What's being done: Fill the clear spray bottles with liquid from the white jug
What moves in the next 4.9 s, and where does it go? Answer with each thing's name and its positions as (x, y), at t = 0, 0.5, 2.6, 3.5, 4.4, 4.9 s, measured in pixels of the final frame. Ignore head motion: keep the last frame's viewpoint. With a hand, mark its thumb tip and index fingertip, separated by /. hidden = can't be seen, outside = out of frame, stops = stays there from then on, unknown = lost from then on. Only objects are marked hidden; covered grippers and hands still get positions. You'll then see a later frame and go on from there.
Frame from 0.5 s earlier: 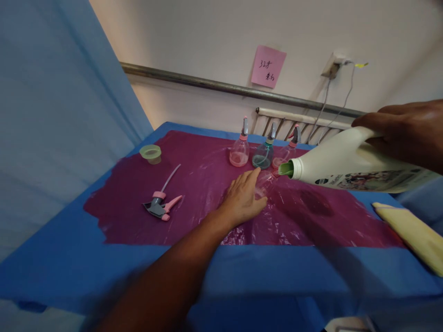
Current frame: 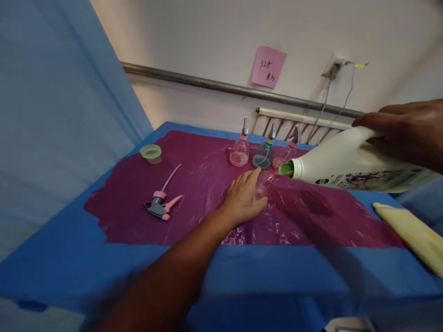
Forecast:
white jug with green spout: hidden (352, 173) (343, 167) stops
pink and grey spray head: (160, 206) (160, 206) (157, 213) (259, 116) (273, 160) (275, 162)

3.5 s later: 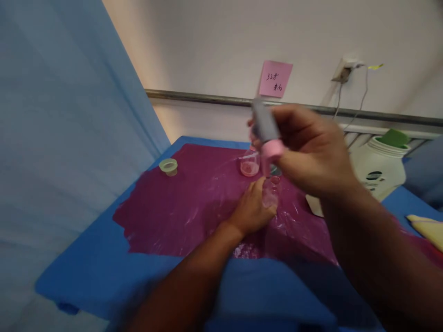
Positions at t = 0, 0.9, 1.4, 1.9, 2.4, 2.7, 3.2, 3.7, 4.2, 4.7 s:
pink and grey spray head: (267, 129) (284, 169) (287, 170) (286, 172) (283, 174) (277, 174) (278, 170) (276, 171) (280, 171) (274, 171)
left hand: (275, 205)/(268, 178) (274, 207)/(270, 177) (274, 206)/(268, 175) (274, 206)/(270, 177) (275, 205)/(272, 180) (277, 203)/(272, 172) (277, 202)/(278, 169) stops
right hand: (257, 141)/(244, 124) (274, 177)/(274, 167) (278, 180)/(275, 174) (277, 183)/(272, 174) (273, 183)/(276, 174) (272, 181)/(281, 175) (280, 178)/(285, 162) (278, 179)/(283, 158) (281, 178)/(283, 157) (278, 180)/(279, 157)

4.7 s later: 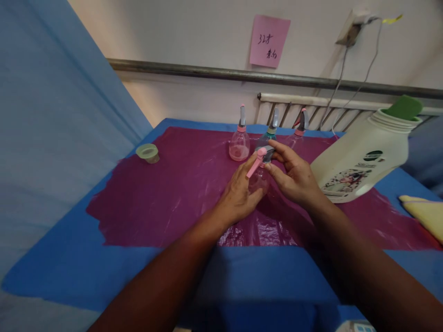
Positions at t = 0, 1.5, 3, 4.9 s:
right hand: (265, 167)/(267, 140) (271, 164)/(280, 131) (260, 166)/(270, 145) (266, 168)/(274, 140)

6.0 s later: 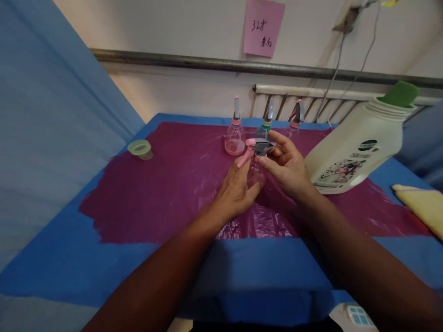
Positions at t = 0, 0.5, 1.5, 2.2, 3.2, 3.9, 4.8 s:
pink and grey spray head: (258, 148) (257, 150) (254, 146) (248, 144) stops
left hand: (260, 181)/(258, 148) (259, 181)/(260, 151) (255, 182)/(255, 151) (257, 178)/(248, 151) (247, 176)/(250, 153) (234, 181)/(233, 134) (253, 185)/(253, 188)
right hand: (257, 161)/(266, 133) (252, 161)/(263, 137) (253, 162)/(264, 137) (247, 156)/(259, 139) (269, 169)/(284, 119) (263, 172)/(264, 136) (260, 179)/(254, 176)

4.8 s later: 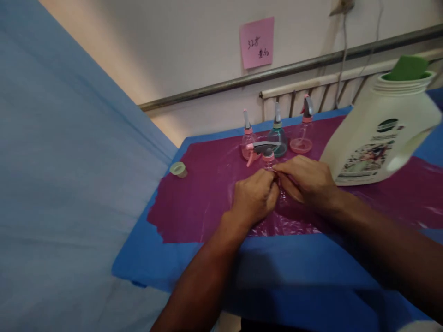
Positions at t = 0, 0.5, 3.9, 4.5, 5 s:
clear pink bottle: (270, 169) (270, 169) (270, 169) (263, 173) (261, 177)
left hand: (273, 183)/(273, 185) (279, 200)/(274, 205) unknown
right hand: (277, 176)/(271, 174) (280, 193)/(270, 190) (278, 163)/(277, 151) (269, 177)/(267, 154) (271, 175)/(264, 160)

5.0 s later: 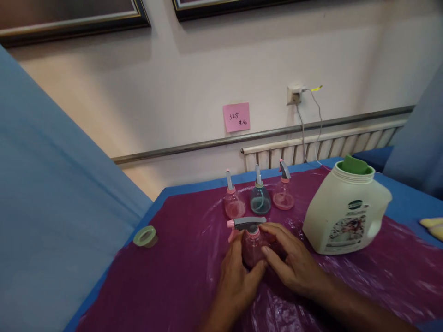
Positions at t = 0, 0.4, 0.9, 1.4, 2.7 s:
pink and grey spray head: (247, 224) (254, 228) (265, 229) hidden hidden
clear pink bottle: (255, 249) (257, 252) (270, 258) stops
left hand: (261, 260)/(245, 230) (268, 263)/(251, 233) (282, 278)/(262, 236) (284, 275)/(265, 232) (282, 278)/(269, 231)
right hand: (266, 249)/(257, 230) (267, 251)/(261, 235) (268, 245)/(273, 221) unknown

